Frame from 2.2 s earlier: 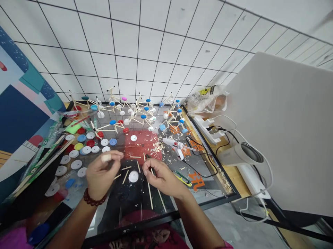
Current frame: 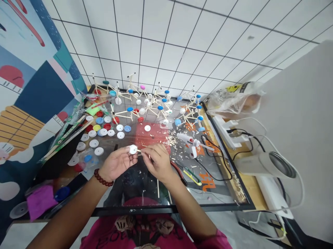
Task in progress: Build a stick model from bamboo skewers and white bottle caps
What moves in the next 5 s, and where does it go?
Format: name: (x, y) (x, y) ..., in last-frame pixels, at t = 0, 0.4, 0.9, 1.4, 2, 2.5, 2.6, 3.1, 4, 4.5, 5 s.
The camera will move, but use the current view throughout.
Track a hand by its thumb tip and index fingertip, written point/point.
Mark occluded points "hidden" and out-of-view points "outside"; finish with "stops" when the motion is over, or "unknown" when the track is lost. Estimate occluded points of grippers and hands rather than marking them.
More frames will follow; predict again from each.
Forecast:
white bottle cap with hole: (133, 149) (133, 151) (136, 155) (140, 155) (141, 159) (141, 159) (141, 160) (140, 155) (140, 158) (134, 150) (139, 157)
short bamboo stick: (139, 151) (143, 149) (143, 151) (143, 152) hidden hidden hidden (145, 155) (144, 154) (137, 146) (145, 157)
left hand: (131, 148)/(136, 147) (137, 154)/(135, 147) (137, 158)/(139, 153) (141, 161)/(142, 151) (140, 162)/(143, 155) (142, 163)/(144, 156) (142, 163)/(144, 157) (141, 161)/(140, 152) (141, 160)/(139, 154) (133, 149)/(137, 151) (142, 164)/(140, 155)
right hand: (145, 153)/(142, 151) (150, 152)/(146, 150) (143, 157)/(139, 155) (146, 153)/(143, 154) (146, 155)/(142, 159) (147, 158)/(142, 161) (146, 157)/(142, 161) (149, 156)/(145, 150) (141, 156)/(141, 159) (154, 149)/(153, 155) (143, 159)/(141, 149)

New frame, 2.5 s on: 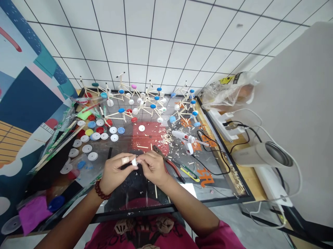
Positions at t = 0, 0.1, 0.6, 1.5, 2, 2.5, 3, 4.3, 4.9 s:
white bottle cap with hole: (134, 162) (134, 162) (133, 158) (133, 160) (126, 153) (131, 159) (127, 157) (129, 159) (121, 154)
short bamboo stick: hidden hidden (138, 157) (137, 156) (129, 149) (137, 159) hidden (134, 159) (127, 154)
left hand: (136, 165)/(137, 158) (136, 165)/(137, 159) (135, 163)/(133, 154) (135, 163)/(132, 157) (125, 152)/(130, 153) (135, 166)/(133, 157) (132, 163)/(129, 154) (134, 166)/(131, 152) (126, 160)/(124, 150)
right hand: (140, 160)/(136, 163) (139, 159)/(136, 163) (141, 158)/(137, 152) (134, 159)/(134, 162) (147, 149)/(147, 156) (137, 162)/(134, 151) (151, 148)/(152, 149) (136, 160)/(132, 158) (141, 155)/(140, 158)

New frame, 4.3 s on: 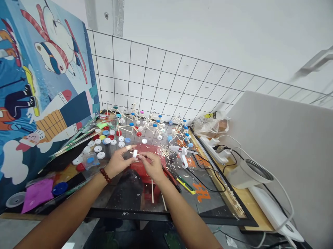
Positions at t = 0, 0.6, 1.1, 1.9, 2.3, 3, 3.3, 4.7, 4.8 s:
white bottle cap with hole: (135, 154) (131, 147) (101, 133) (126, 145) (128, 148) (107, 134) (92, 135) (125, 140) (100, 129)
short bamboo stick: (139, 155) (135, 148) (133, 147) (131, 144) hidden hidden hidden hidden hidden
white bottle cap with hole: (121, 145) (121, 145) (121, 145) (137, 145) (139, 149) (131, 154) (101, 162) stops
white bottle cap with hole: (121, 139) (121, 139) (121, 139) (121, 139) (121, 139) (121, 139) (121, 139) (147, 147) (141, 152)
left hand: (138, 160)/(137, 148) (134, 151)/(133, 145) (99, 129)/(101, 129) (131, 148)/(130, 140) (132, 151)/(132, 143) (113, 135)/(110, 132) (90, 132)/(94, 131) (125, 143)/(122, 137) (105, 133)/(100, 129)
right hand: (140, 156)/(137, 155) (144, 154)/(143, 158) (135, 148)/(130, 148) (137, 148)/(138, 141) (137, 154)/(142, 146) (131, 158)/(131, 152) (118, 149)/(117, 145) (145, 153)/(145, 147) (141, 156)/(140, 151)

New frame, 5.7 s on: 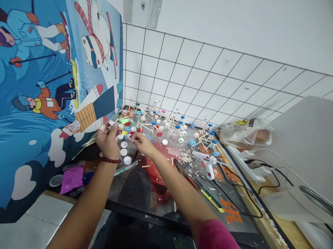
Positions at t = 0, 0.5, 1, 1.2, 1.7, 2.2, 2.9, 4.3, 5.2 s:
white bottle cap with hole: (112, 123) (109, 123) (135, 130) (140, 133) (141, 133) (106, 120) (136, 129) (148, 138) (167, 160)
short bamboo stick: hidden hidden (140, 129) (145, 133) (145, 134) hidden hidden (146, 131) (169, 160)
white bottle cap with hole: (124, 152) (124, 152) (144, 140) (152, 136) (150, 135) (149, 142) (147, 150) stops
white bottle cap with hole: (124, 145) (124, 145) (124, 145) (124, 145) (124, 145) (124, 145) (155, 139) (178, 141) (175, 161)
left hand: (118, 123)/(112, 123) (115, 122)/(110, 123) (140, 134)/(134, 126) (145, 138)/(141, 129) (143, 137)/(139, 128) (112, 122)/(107, 120) (139, 133)/(134, 126) (151, 141)/(148, 138) (170, 167)/(167, 157)
right hand: (133, 142)/(130, 142) (124, 152)/(121, 150) (144, 143)/(143, 142) (151, 137)/(149, 133) (149, 138)/(148, 133) (131, 147)/(127, 144) (157, 136)/(150, 137) (175, 140)/(171, 141) (167, 164)/(168, 159)

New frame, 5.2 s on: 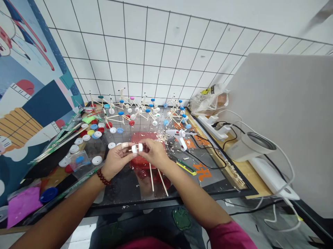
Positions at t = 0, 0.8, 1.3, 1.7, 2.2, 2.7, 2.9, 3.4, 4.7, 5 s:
white hot glue gun: (177, 134) (177, 134) (177, 134) (177, 134) (177, 134) (156, 143) (151, 146) (147, 148) (152, 145) (156, 142)
white bottle cap with hole: (134, 149) (131, 149) (124, 148) (126, 152) (118, 147) (121, 149) (123, 151) hidden (122, 151) (122, 150)
white bottle cap with hole: (140, 147) (137, 149) (140, 145) (135, 148) (129, 143) stops
left hand: (137, 155)/(135, 145) (136, 155)/(134, 145) (132, 149)/(133, 145) (138, 153)/(135, 145) (131, 145)/(128, 140) (130, 147)/(127, 141) (131, 148)/(129, 143) (132, 149)/(131, 144) (131, 148)/(129, 144) (131, 147)/(128, 144)
right hand: (138, 152)/(138, 146) (135, 154)/(134, 146) (137, 151)/(137, 141) (136, 152)/(133, 145) (175, 142)/(182, 139) (158, 151)/(155, 146) (155, 153)/(152, 148) (153, 154)/(147, 148) (155, 152)/(151, 149) (157, 149)/(154, 144)

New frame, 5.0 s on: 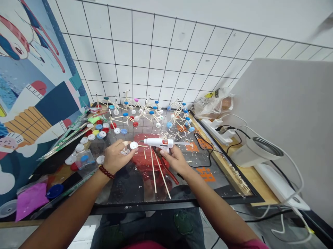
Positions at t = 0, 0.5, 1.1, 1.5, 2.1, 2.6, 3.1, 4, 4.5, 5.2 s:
white hot glue gun: (159, 143) (159, 144) (158, 147) (156, 148) (153, 153) (153, 155) (152, 155) (157, 149) (177, 139) (180, 138)
white bottle cap with hole: (126, 151) (129, 144) (131, 141) (134, 146) (136, 151) (137, 152) (136, 154) (137, 153) (132, 146) (131, 142)
white bottle cap with hole: (134, 145) (132, 147) (129, 150) (127, 151) hidden hidden hidden hidden (126, 150) hidden
left hand: (135, 148)/(132, 144) (131, 144)/(128, 147) (133, 142)/(130, 142) (135, 150)/(134, 144) (137, 154)/(134, 152) (138, 155)/(135, 153) (139, 155)/(135, 154) (137, 154)/(133, 154) (133, 148)/(132, 144) (131, 142)/(129, 144)
right hand: (160, 151)/(158, 145) (160, 152)/(157, 148) (160, 153)/(157, 147) (159, 155)/(155, 150) (157, 159)/(153, 153) (157, 159)/(152, 153) (158, 160)/(152, 154) (160, 155)/(158, 154) (179, 145)/(177, 141) (186, 154)/(189, 153)

